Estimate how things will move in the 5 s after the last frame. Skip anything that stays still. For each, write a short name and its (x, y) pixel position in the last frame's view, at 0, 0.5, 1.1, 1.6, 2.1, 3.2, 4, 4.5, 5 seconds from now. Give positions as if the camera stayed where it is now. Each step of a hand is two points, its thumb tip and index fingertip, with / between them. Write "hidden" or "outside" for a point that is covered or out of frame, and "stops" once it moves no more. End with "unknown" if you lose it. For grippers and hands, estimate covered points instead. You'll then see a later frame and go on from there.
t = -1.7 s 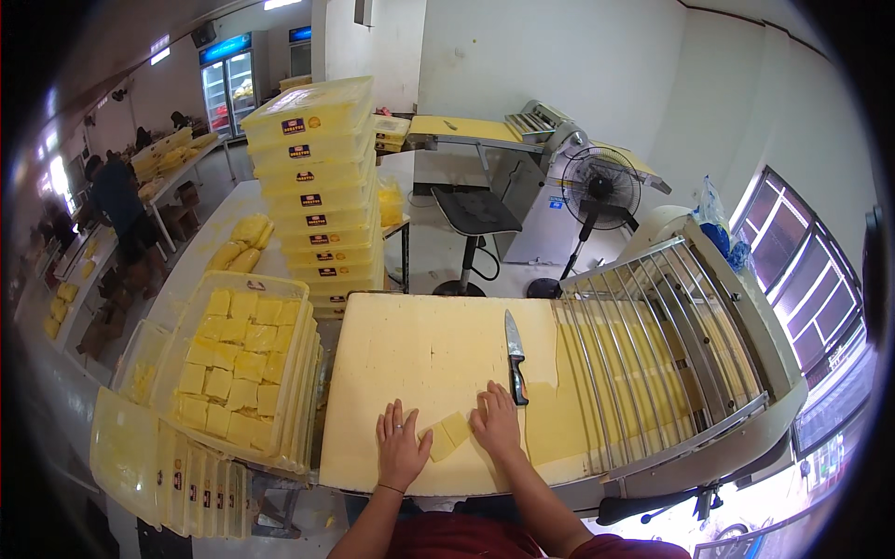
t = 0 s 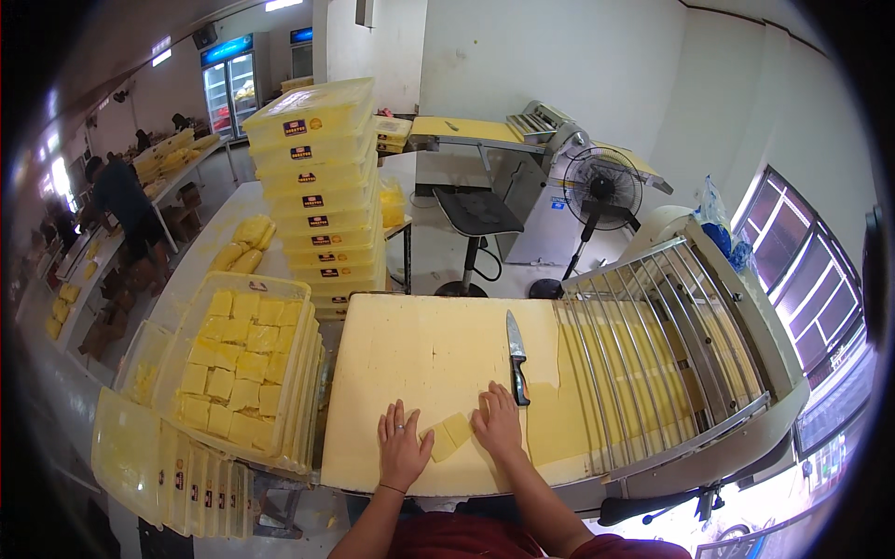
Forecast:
right hand: (478, 412)/(485, 395) (479, 413)/(485, 397) (480, 411)/(487, 395) (488, 403)/(491, 387) (494, 401)/(495, 381) (465, 414)/(466, 409) (390, 435)/(384, 416) (373, 456)/(373, 428) (379, 458)/(381, 430)

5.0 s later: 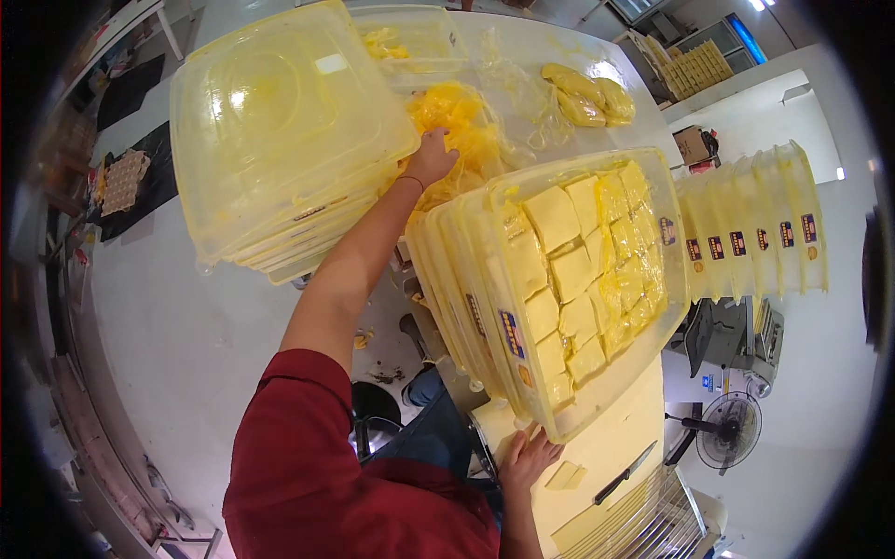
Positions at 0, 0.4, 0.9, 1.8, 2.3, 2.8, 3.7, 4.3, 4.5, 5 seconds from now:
yellow plastic film sheet: hidden hidden hidden hidden (450, 112) (376, 232) (573, 481) (602, 430) (556, 412) (280, 409)
left hand: (456, 152)/(444, 132) (459, 149)/(457, 127) (451, 145)/(451, 126) (448, 123)/(442, 106) (462, 120)/(458, 105) (372, 229)/(375, 211) (609, 475)/(624, 443) (517, 408)/(536, 398) (372, 377)/(376, 364) (118, 369)/(106, 347)
right hand: (520, 434)/(549, 418) (515, 443)/(529, 426) (515, 440)/(526, 431) (512, 448)/(526, 436) (508, 450)/(529, 435) (517, 427)/(543, 409) (578, 483)/(587, 459) (640, 452)/(642, 441) (631, 436)/(633, 424) (413, 421)/(418, 408)

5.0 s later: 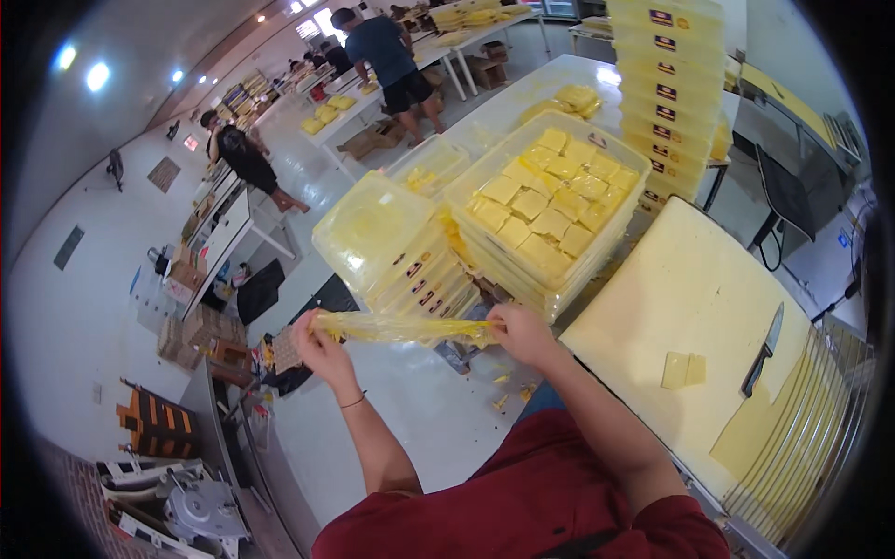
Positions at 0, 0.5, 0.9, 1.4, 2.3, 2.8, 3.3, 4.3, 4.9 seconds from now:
yellow plastic film sheet: (403, 328) (443, 313) (446, 311) (446, 313) (429, 311) (488, 329) (480, 327) (463, 332) (513, 347)
left hand: (318, 324)/(312, 316) (432, 295)/(428, 299) (399, 291)/(395, 296) (376, 307)/(376, 303) (343, 301)/(342, 296) (466, 319)/(461, 300) (464, 322)/(464, 315) (399, 417)/(399, 421) (386, 293)/(391, 286)
right hand: (492, 333)/(492, 324) (436, 334)/(443, 299) (482, 306)/(471, 292) (490, 281)/(478, 271) (490, 269)/(493, 271) (474, 293)/(470, 286) (470, 295)/(465, 289) (471, 282)/(465, 274) (457, 325)/(455, 320)

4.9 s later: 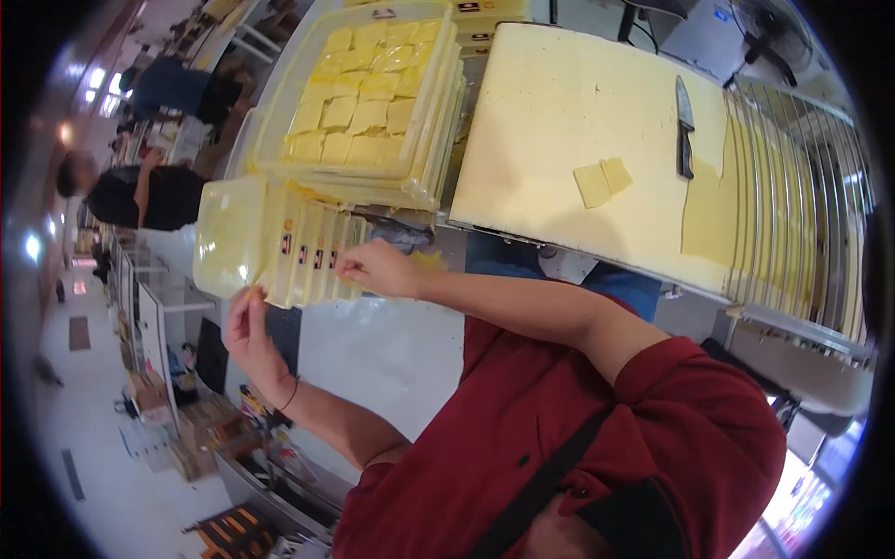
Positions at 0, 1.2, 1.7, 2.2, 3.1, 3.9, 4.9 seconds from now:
yellow plastic film sheet: (413, 260) (372, 285) (386, 295) (345, 263) (347, 294) (319, 253) (362, 129)
left hand: (257, 299)/(259, 288) (540, 161)/(531, 137) (363, 258)/(335, 231) (347, 271)/(328, 262) (323, 281)/(319, 274) (256, 278)/(256, 273) (308, 86)/(309, 88)
right hand: (345, 277)/(341, 272) (360, 306)/(357, 301) (346, 273)/(342, 266) (330, 239)/(325, 239) (325, 275)/(320, 261) (359, 215)/(357, 210) (425, 69)/(419, 71)

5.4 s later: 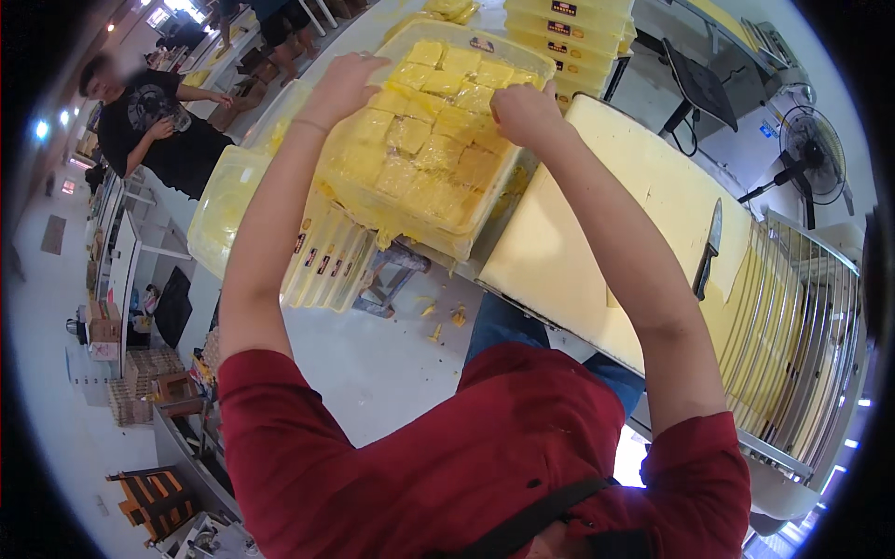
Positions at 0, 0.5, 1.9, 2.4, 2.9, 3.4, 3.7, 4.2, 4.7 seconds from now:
yellow plastic film sheet: (417, 165) (402, 181) (395, 183) (421, 169) (457, 184) stops
small yellow dough piece: (642, 280) (642, 280) (642, 280) (642, 280) (642, 279) (641, 278) (640, 278) (612, 268) (460, 187)
left hand: (378, 83)/(380, 76) (313, 185)/(320, 181) (312, 158)/(302, 147) (400, 127)/(396, 99) (438, 125)/(452, 102) (457, 136)/(477, 117) (494, 138)/(505, 101) (610, 281)/(609, 254) (449, 199)/(462, 175)
right hand: (506, 117)/(503, 115) (414, 269)/(423, 263) (438, 258)/(452, 257) (467, 158)/(467, 134) (605, 187)/(611, 176) (624, 276)/(627, 261) (636, 272)/(639, 266) (647, 258)/(647, 242) (612, 278)/(619, 261)

